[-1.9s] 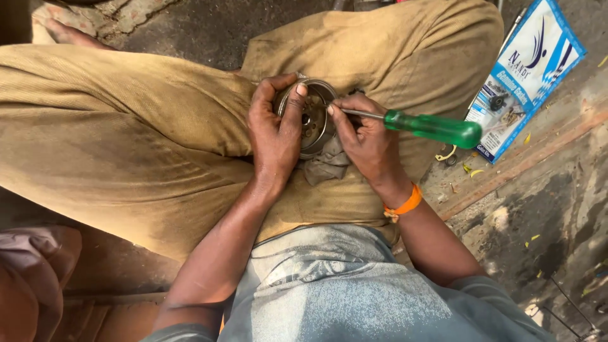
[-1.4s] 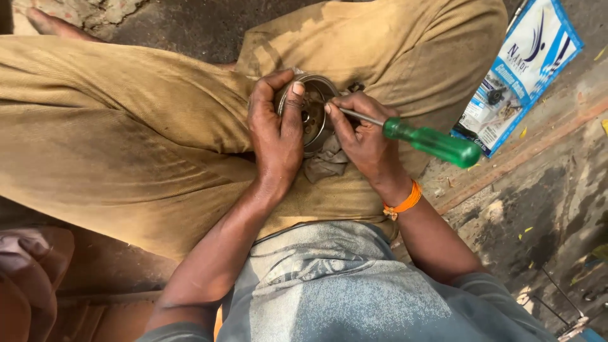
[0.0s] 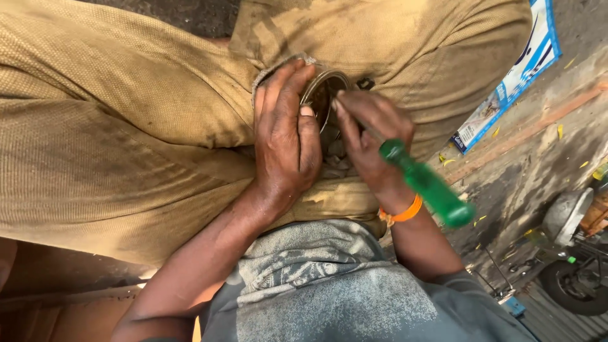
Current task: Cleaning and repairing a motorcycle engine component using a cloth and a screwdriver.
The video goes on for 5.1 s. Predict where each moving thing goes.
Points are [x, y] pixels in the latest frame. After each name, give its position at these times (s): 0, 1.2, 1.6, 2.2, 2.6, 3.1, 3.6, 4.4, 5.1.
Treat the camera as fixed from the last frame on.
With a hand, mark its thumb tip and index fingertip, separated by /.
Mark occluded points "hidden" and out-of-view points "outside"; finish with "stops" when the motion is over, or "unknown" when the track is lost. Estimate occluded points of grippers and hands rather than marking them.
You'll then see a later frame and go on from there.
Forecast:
green-handled screwdriver: [399, 158] [421, 122] [410, 142] [406, 160] [406, 154] [405, 147] [400, 167] [402, 174] [398, 169]
dirty grey rag: [334, 159] [333, 155] [331, 164] [331, 167] [331, 167] [335, 167] [331, 169] stops
right hand: [339, 104]/[342, 99] [341, 99]/[344, 93] [338, 107]/[340, 99] [336, 127]/[337, 120] [338, 124]/[338, 117] [340, 112]/[339, 105] [341, 116]/[339, 114] [343, 129]/[341, 125] [343, 122]/[340, 117]

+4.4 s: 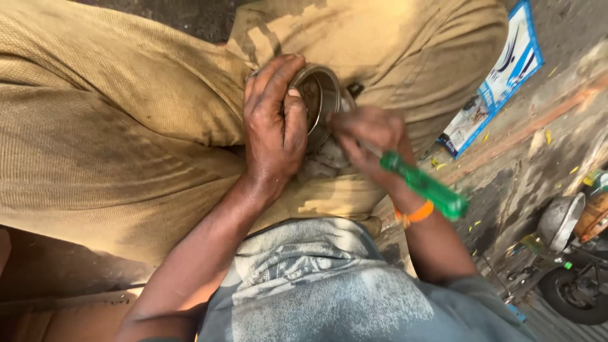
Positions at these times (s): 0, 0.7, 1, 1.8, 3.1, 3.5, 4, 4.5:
green-handled screwdriver: [393, 162] [389, 158] [392, 148] [378, 167] [398, 130] [399, 130] [399, 135] [382, 169]
right hand: [336, 120]/[334, 115] [336, 113]/[333, 107] [333, 105]/[335, 103] [330, 118]/[328, 111] [331, 101]/[332, 96] [326, 89]/[327, 85] [323, 89]/[325, 83] [342, 121]/[339, 100]

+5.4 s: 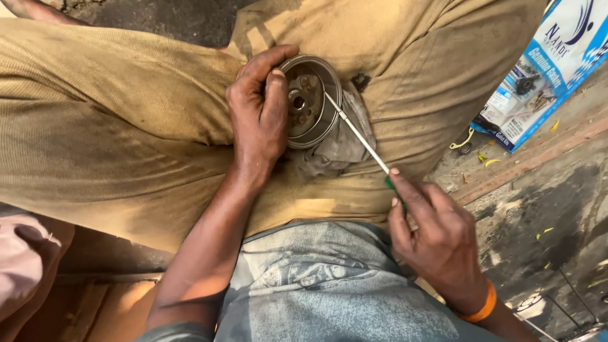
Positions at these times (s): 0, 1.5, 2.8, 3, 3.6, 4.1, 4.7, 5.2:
green-handled screwdriver: [388, 176] [388, 147] [391, 162] [388, 162] [379, 142] [390, 127] [304, 169] [350, 154]
round metal clutch drum: [301, 102] [300, 96] [296, 104] [297, 102] [293, 99] [283, 94] [277, 87] [271, 87]
left hand: [272, 75]/[290, 50] [316, 36]/[310, 49] [316, 45]/[308, 59] [316, 41]/[301, 67] [310, 32]/[295, 70] [298, 27]/[294, 60] [295, 26]/[290, 44] [290, 23]/[286, 46]
right hand: [396, 202]/[394, 172] [384, 167]/[384, 145] [384, 179]/[379, 154] [380, 184]/[380, 159] [361, 146]/[371, 124] [334, 98]/[330, 86] [298, 130]/[288, 101] [313, 106]/[303, 94]

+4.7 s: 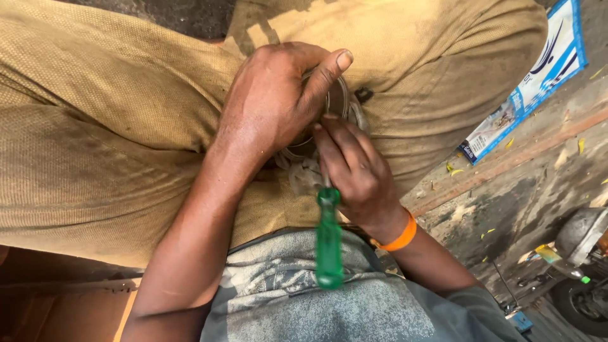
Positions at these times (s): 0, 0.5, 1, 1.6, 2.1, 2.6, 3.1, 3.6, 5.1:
green-handled screwdriver: [329, 199] [375, 188] [362, 198] [417, 123] [413, 141] [405, 154] [399, 155] [400, 158] [374, 178]
left hand: [348, 58]/[328, 69] [343, 55]/[323, 70] [346, 49]/[319, 75] [341, 46]/[319, 78] [341, 47]/[316, 83] [321, 37]/[306, 71] [292, 28]/[302, 55] [288, 27]/[299, 54] [293, 21]/[294, 62]
right hand: [322, 157]/[318, 128] [338, 132]/[333, 121] [333, 146]/[328, 135] [347, 102]/[349, 94] [346, 105]/[343, 99] [341, 108]/[341, 96] [341, 104]/[341, 92] [339, 113]/[335, 103] [338, 114]/[335, 102]

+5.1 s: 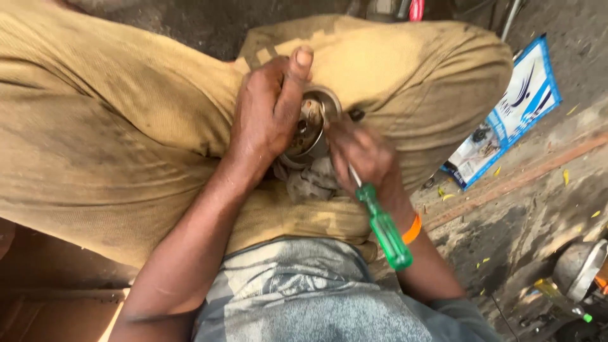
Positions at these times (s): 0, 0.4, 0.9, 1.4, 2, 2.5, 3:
green-handled screwdriver: [366, 194] [366, 193] [376, 176] [375, 184] [374, 174] [375, 182] [381, 177]
left hand: [302, 55]/[301, 89] [302, 51]/[300, 90] [307, 59]/[293, 103] [306, 56]/[296, 99] stops

